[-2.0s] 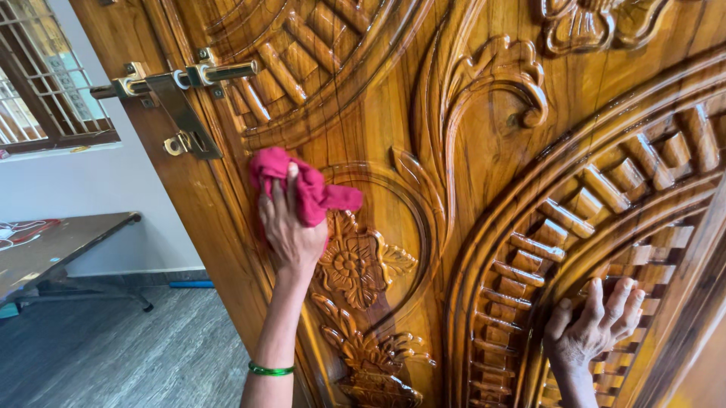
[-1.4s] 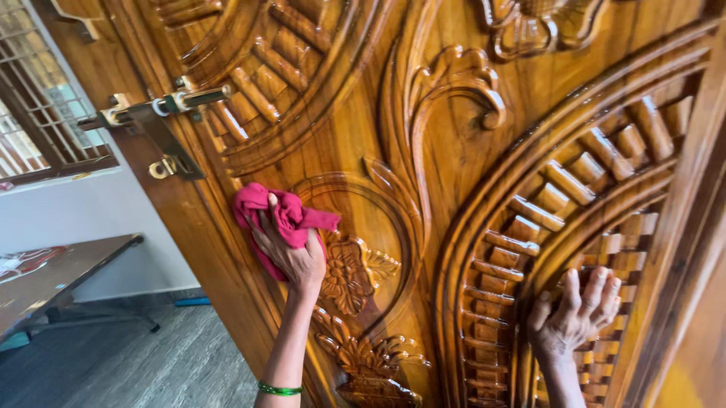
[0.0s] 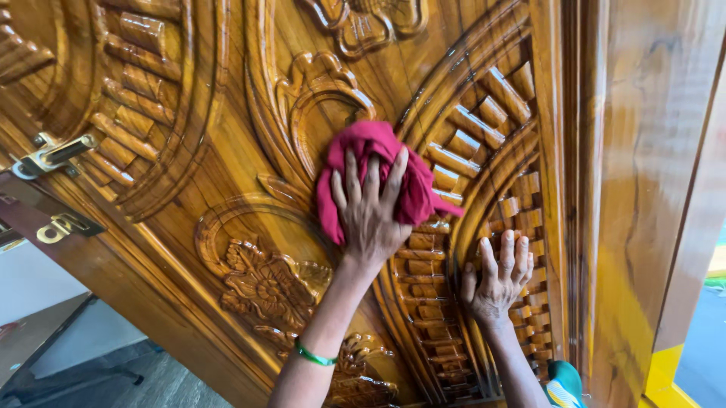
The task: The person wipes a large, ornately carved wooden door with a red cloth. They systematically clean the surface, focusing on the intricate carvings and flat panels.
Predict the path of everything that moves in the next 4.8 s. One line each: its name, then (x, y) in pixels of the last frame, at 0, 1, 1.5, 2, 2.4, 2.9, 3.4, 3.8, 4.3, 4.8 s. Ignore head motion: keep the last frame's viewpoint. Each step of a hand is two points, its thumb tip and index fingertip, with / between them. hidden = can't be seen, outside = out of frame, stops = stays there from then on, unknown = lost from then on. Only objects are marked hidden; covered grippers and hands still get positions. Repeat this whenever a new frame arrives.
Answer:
red cloth: (375, 179) (550, 166) (555, 203) (647, 220) (672, 251) (547, 246) (421, 289) (419, 149) (421, 278) (406, 321)
left hand: (424, 197)/(403, 152) (584, 202)/(604, 151) (509, 249)/(518, 196) (302, 301)/(266, 287) (292, 314)/(250, 308) (302, 311)/(265, 303) (282, 319)/(250, 316) (285, 315)/(256, 311) stops
right hand: (471, 264)/(485, 239) (557, 252)/(594, 200) (498, 244)/(543, 203) (619, 233)/(656, 219) (660, 252)/(690, 253) (519, 260)/(546, 250) (407, 312)/(404, 299) (413, 189)/(407, 161) (408, 309)/(403, 287) (406, 356)/(389, 333)

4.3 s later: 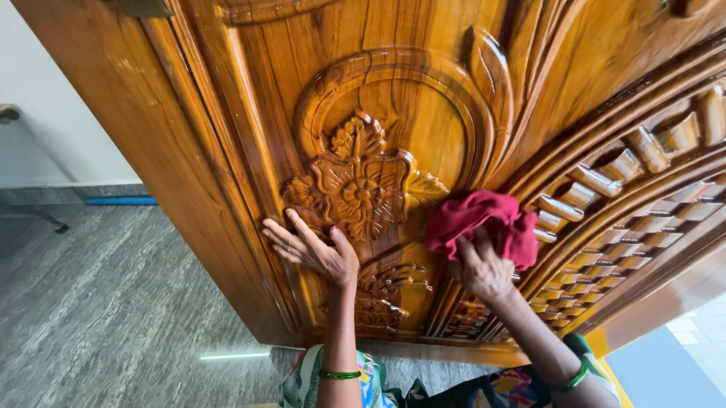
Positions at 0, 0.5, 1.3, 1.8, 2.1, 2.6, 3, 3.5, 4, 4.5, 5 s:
red cloth: (482, 228) (434, 265) (428, 70) (426, 22) (322, 88) (430, 40) (648, 82) outside outside outside outside
left hand: (332, 225)/(285, 211) (335, 226)/(288, 209) (332, 225)/(289, 210) (337, 221)/(296, 205) (334, 226)/(292, 209) (324, 224)/(280, 205) (322, 225)/(276, 206) (315, 222)/(263, 204) (318, 234)/(265, 220) (500, 125)/(455, 38) (543, 111)/(498, 29)
right hand: (452, 255)/(457, 231) (422, 298)/(415, 272) (398, 130)/(388, 73) (374, 84)/(379, 9) (301, 151)/(276, 97) (391, 115)/(385, 51) (562, 124)/(606, 75) outside outside outside outside

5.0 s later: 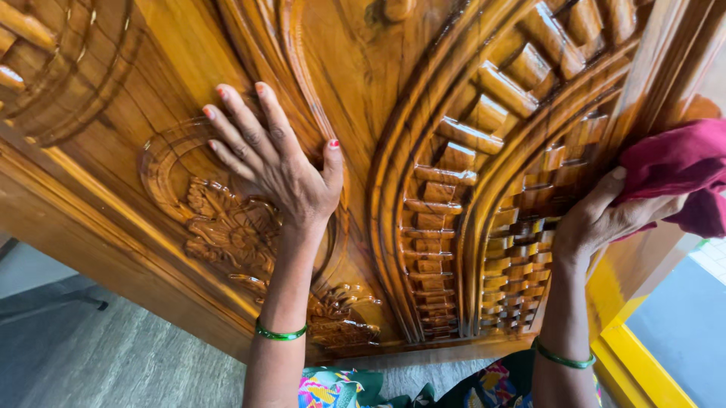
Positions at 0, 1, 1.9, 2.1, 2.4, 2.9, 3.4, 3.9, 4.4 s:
red cloth: (677, 172) (693, 195) (404, 207) (409, 210) (400, 201) (262, 44) (211, 54) (119, 192) (207, 244)
left hand: (329, 136)/(258, 87) (326, 136)/(256, 90) (428, 292)/(429, 224) (426, 276)/(428, 216) (437, 252)/(437, 203) (286, 72)/(284, 30) (302, 75)/(234, 6) (167, 187)/(130, 163) (241, 238)/(213, 223)
right hand: (620, 171)/(691, 170) (654, 185)/(707, 190) (405, 266)/(398, 247) (433, 270)/(423, 249) (441, 253)/(445, 217) (487, 200)/(530, 163) (461, 200)/(501, 166) (471, 198)/(514, 161) (466, 216)/(506, 181)

